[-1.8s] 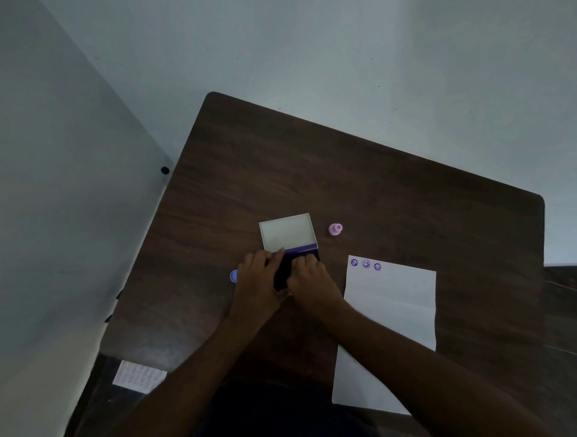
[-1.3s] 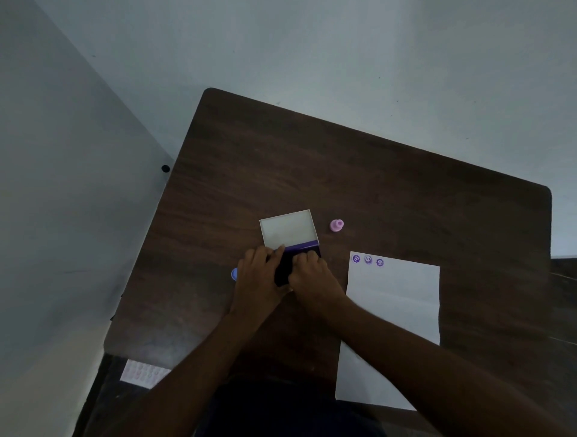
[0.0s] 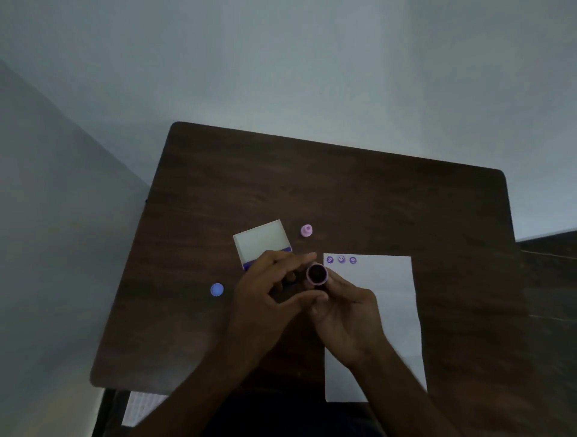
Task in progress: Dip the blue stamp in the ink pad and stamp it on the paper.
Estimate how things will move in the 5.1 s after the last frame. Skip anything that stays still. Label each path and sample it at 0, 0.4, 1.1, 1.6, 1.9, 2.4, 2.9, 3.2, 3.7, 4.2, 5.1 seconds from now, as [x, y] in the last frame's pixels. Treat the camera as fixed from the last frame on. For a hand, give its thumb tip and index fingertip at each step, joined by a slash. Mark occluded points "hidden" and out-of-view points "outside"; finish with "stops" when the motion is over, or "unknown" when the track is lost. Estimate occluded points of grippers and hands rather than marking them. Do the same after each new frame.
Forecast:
blue stamp: [316, 275] [360, 282] [388, 268] [370, 263] [367, 262] [364, 262] [361, 260] [362, 259] hidden hidden hidden
left hand: [322, 295]/[304, 257] [356, 303]/[333, 269] [396, 285]/[374, 247] [357, 276]/[343, 250] [356, 279]/[342, 250] [357, 275]/[342, 250] [356, 269]/[343, 248] [355, 268]/[346, 248] [351, 271]/[350, 249] [352, 271]/[349, 252] [353, 278]/[346, 255]
right hand: [320, 277]/[302, 262] [367, 291]/[338, 268] [398, 273]/[378, 265] [366, 267]/[371, 261] [360, 269]/[369, 261] [357, 273]/[367, 258] [354, 271]/[366, 258] [356, 264]/[365, 259] [351, 269]/[359, 256] [349, 272]/[361, 257] [354, 280]/[364, 262]

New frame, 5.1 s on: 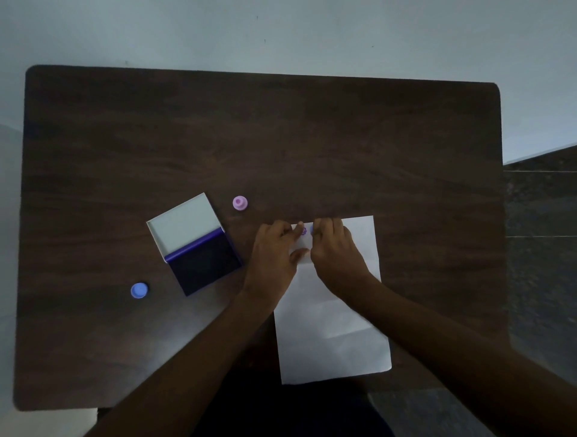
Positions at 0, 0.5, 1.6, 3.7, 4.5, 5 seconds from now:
blue stamp: hidden [328, 231] [234, 301] [148, 320] [163, 304] [173, 297]
blue stamp cap: [139, 290] [139, 290] [139, 290] [114, 344] [162, 300] [169, 295]
left hand: [305, 252]/[296, 224] [306, 247]/[298, 222] [184, 305]/[189, 290] [121, 356]/[98, 310] [161, 330]/[146, 295] [165, 308]/[160, 280]
right hand: [305, 256]/[315, 233] [319, 248]/[326, 230] [239, 304]/[227, 302] [157, 322]/[137, 326] [162, 308]/[159, 303] [175, 295]/[172, 309]

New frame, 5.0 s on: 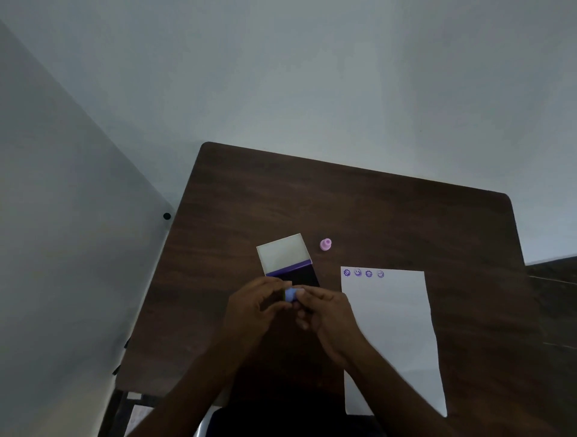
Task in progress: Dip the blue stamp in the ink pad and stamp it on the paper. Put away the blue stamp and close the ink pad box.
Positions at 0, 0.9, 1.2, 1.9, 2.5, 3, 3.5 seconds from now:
blue stamp: [293, 295] [338, 251] stops
ink pad box with hinged lid: [288, 268] [288, 268] [288, 268] [289, 269] [290, 268] [294, 284] [293, 286]
left hand: [286, 302]/[284, 281] [300, 288]/[300, 269] [282, 282]/[284, 269] [256, 256]/[252, 246] [249, 251]/[252, 243] [251, 281]/[262, 282] [259, 289]/[267, 293]
right hand: [296, 293]/[291, 304] [333, 253]/[339, 252] [331, 251]/[337, 251] [302, 256]/[299, 238] [314, 246]/[310, 238] [324, 274]/[318, 272] [322, 280]/[318, 282]

